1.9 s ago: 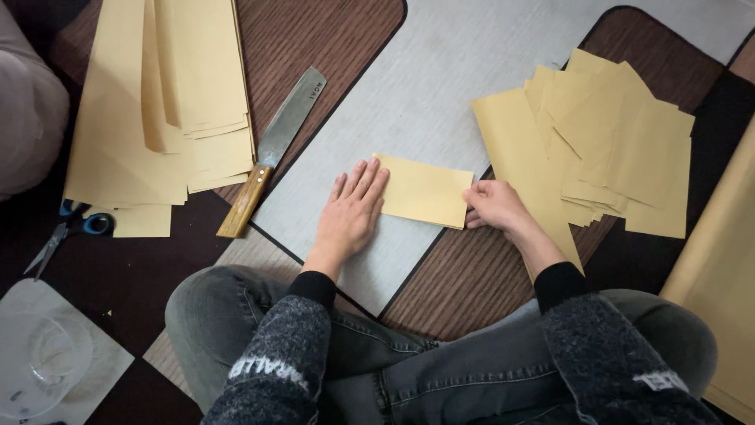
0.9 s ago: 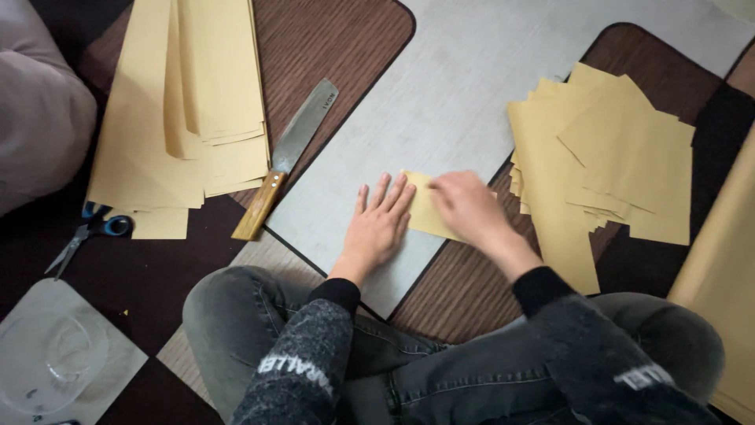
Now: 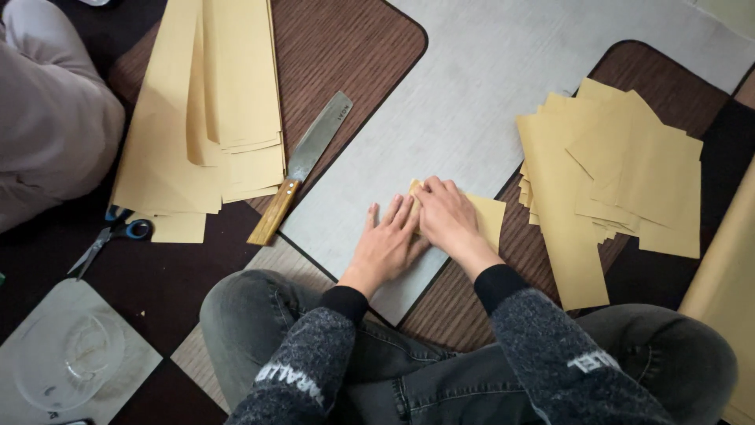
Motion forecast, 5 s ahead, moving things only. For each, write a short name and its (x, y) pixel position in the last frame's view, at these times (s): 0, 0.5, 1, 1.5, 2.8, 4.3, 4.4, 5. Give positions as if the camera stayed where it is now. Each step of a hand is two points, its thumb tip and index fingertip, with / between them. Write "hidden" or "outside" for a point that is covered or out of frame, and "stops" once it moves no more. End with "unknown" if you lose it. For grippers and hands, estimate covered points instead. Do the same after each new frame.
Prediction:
folded yellow paper: (460, 216) (451, 215) (449, 216) (451, 215) (447, 232) (446, 240) (447, 239) (440, 232)
left hand: (427, 244)/(421, 203) (420, 272)/(414, 227) (411, 276)/(412, 233) (413, 276)/(412, 231) (408, 254)/(402, 216) (76, 218)/outside (38, 191)/outside unknown
right hand: (425, 208)/(419, 196) (424, 212)/(416, 191) (424, 217)/(416, 189) (419, 224)/(408, 191) (463, 233)/(473, 196) (446, 249)/(474, 205) (449, 248)/(476, 215) (448, 228)/(453, 221)

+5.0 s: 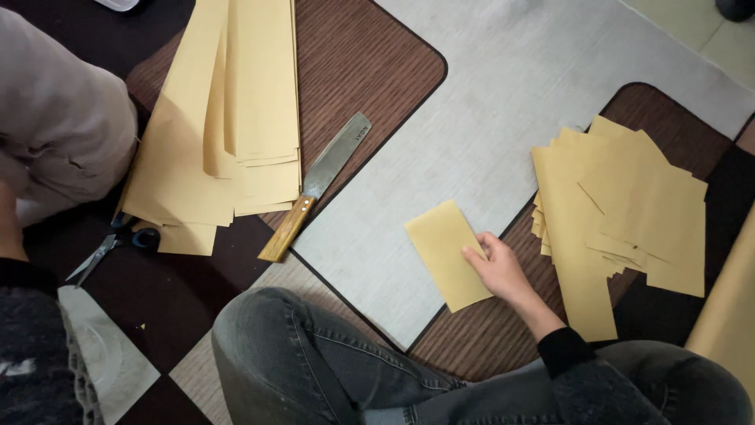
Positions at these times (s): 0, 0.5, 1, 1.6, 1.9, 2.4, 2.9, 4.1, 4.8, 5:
folded yellow paper: (452, 255) (452, 257) (473, 243) (451, 294) (461, 296) (456, 271) (497, 249) (546, 222) (543, 220) (534, 226)
knife with wooden handle: (316, 184) (316, 184) (316, 184) (316, 184) (316, 184) (316, 184) (320, 190) (407, 222) stops
right hand: (460, 252)/(465, 245) (457, 254)/(458, 253) (474, 246)/(476, 242) (464, 250)/(458, 249) (472, 246)/(470, 246) (449, 286)/(458, 287) (494, 264)/(500, 262) (548, 234)/(547, 231) (546, 231)/(541, 227) (535, 239)/(533, 234)

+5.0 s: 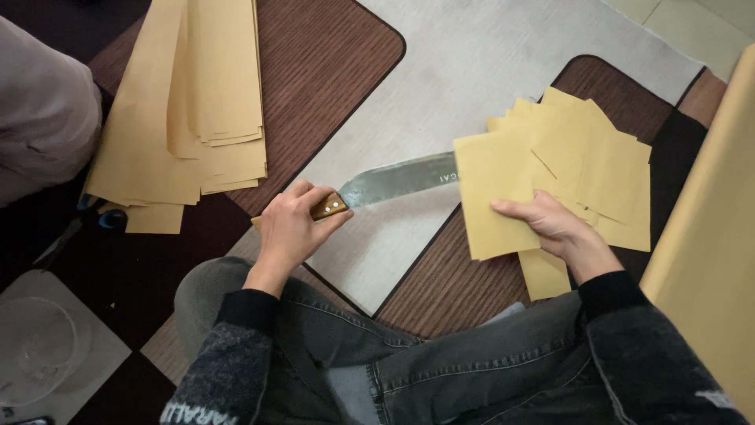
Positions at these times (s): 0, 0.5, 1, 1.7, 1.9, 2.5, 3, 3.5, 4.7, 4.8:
folded yellow paper: (498, 195) (447, 225) (453, 224) (454, 225) (458, 222) (454, 227) (462, 220) stops
knife with wooden handle: (373, 189) (394, 206) (390, 202) (393, 204) (383, 199) (394, 205) (360, 198) (393, 199) (359, 194) (356, 195)
left hand: (347, 217)/(334, 198) (374, 229)/(363, 210) (370, 226)/(360, 204) (373, 227)/(362, 206) (362, 224)/(351, 202) (374, 226)/(365, 204) (340, 224)/(330, 201) (373, 224)/(363, 201) (343, 222)/(332, 195) (340, 223)/(331, 197)
right hand: (499, 206)/(498, 204) (445, 239)/(453, 236) (452, 238)/(459, 236) (456, 237)/(460, 233) stops

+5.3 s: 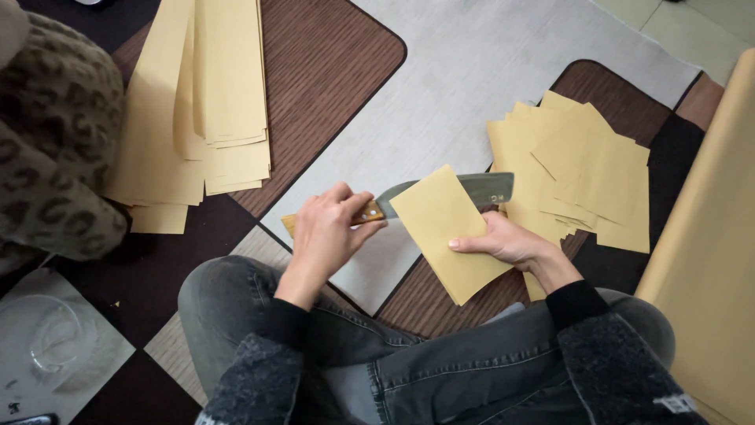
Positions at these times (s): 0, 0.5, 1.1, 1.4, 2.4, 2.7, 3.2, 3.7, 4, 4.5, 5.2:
folded yellow paper: (452, 235) (451, 238) (450, 242) (447, 245) (452, 207) (451, 201) (617, 150) (582, 163) stops
knife with wooden handle: (396, 199) (376, 206) (365, 198) (339, 174) (350, 176) stops
long yellow paper strip: (523, 204) (523, 204) (523, 204) (523, 204) (523, 204) (523, 204) (523, 204) (523, 204) (531, 209) (513, 200) (382, 155)
left hand: (379, 224)/(370, 200) (355, 231)/(347, 207) (346, 224)/(338, 197) (324, 208)/(310, 184) (422, 221)/(400, 203) (439, 223)/(428, 222) (467, 246)/(457, 225) (447, 249)/(437, 233) (439, 247)/(431, 232) (433, 234)/(423, 221) (348, 155)/(354, 155)
right hand: (451, 247)/(459, 244) (451, 252)/(458, 249) (451, 257)/(459, 254) (450, 259)/(458, 255) (449, 222)/(450, 218) (457, 224)/(457, 215) (618, 195)/(621, 189) (578, 222)/(587, 226) (528, 200)/(542, 201) (504, 213)/(510, 202) (461, 193)/(479, 187)

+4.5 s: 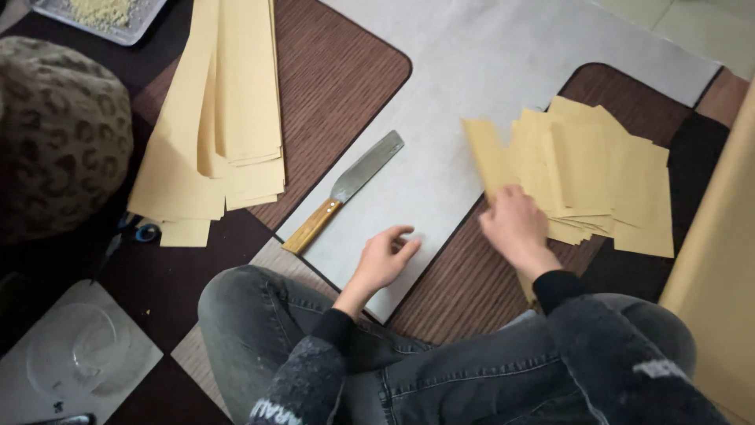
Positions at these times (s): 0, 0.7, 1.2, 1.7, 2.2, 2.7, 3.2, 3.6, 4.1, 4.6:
long yellow paper strip: (501, 205) (366, 168) (365, 187) (367, 206) (412, 220) (410, 225) (419, 223) stops
left hand: (417, 243)/(409, 230) (328, 171)/(335, 170) (309, 190)/(319, 188) (311, 194)/(302, 174) (419, 245)/(426, 212) (437, 257)/(422, 220) (395, 232)/(391, 200) stops
right hand: (491, 219)/(498, 208) (443, 203)/(465, 194) (444, 211)/(443, 207) (450, 219)/(454, 215) (452, 225)/(455, 224) (453, 219)/(454, 225) (458, 223)/(459, 227) stops

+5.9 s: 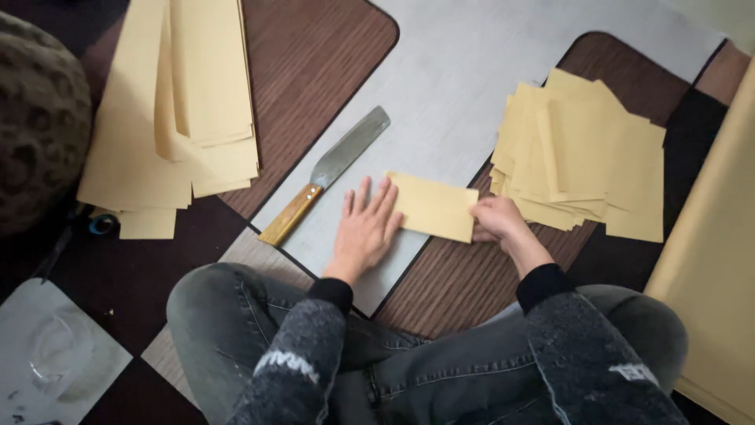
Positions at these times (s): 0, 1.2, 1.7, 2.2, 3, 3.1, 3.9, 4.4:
long yellow paper strip: (429, 207) (455, 210) (455, 207) (454, 208) (449, 209) (448, 209) (447, 201) (448, 200)
left hand: (402, 215)/(395, 185) (428, 228)/(418, 189) (431, 262)/(413, 212) (417, 280)/(416, 224) (414, 278)/(413, 230) (413, 279)/(414, 231) (398, 230)/(403, 214) (401, 210)/(408, 191)
right hand: (473, 209)/(472, 209) (426, 197)/(415, 182) (422, 195)/(417, 183) (418, 202)/(411, 181) (409, 206)/(406, 191) (411, 205)/(407, 186) (414, 198)/(407, 178) (414, 195)/(404, 178)

